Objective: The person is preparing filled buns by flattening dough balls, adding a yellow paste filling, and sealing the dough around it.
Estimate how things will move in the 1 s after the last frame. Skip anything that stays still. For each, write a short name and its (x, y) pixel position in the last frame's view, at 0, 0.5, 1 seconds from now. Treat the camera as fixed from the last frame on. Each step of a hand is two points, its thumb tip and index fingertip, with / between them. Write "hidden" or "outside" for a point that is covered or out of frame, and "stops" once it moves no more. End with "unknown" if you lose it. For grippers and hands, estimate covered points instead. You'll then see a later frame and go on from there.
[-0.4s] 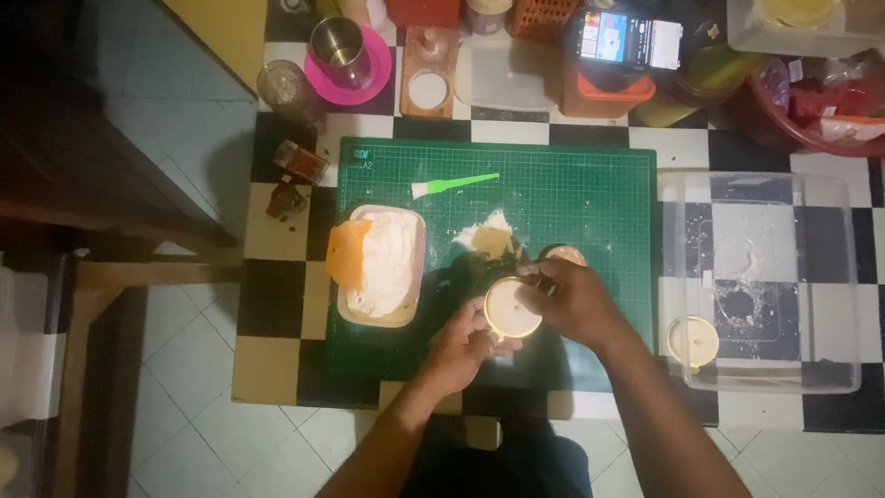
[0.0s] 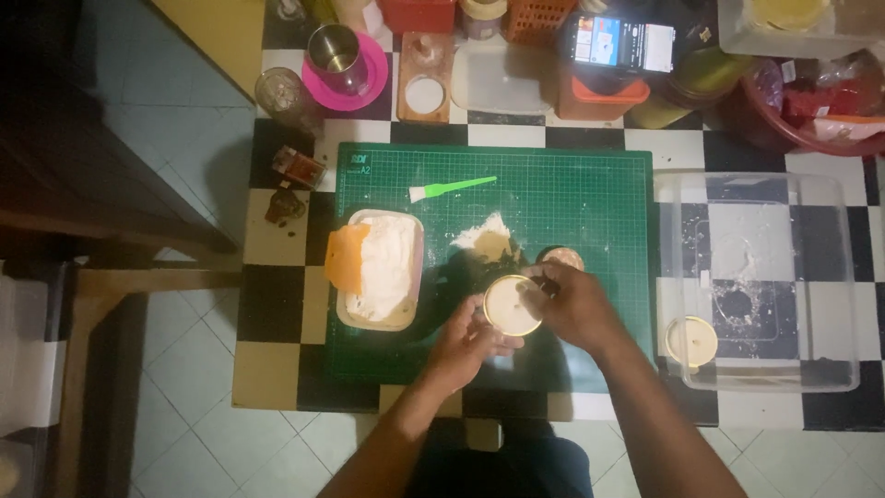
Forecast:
round yellow-rimmed cup with dough: (513, 306) (522, 304) (682, 315)
left hand: (499, 328)/(494, 300) (510, 307)/(504, 296) (644, 321)/(647, 313)
right hand: (526, 291)/(526, 277) (555, 276)/(546, 281) (727, 310)/(712, 315)

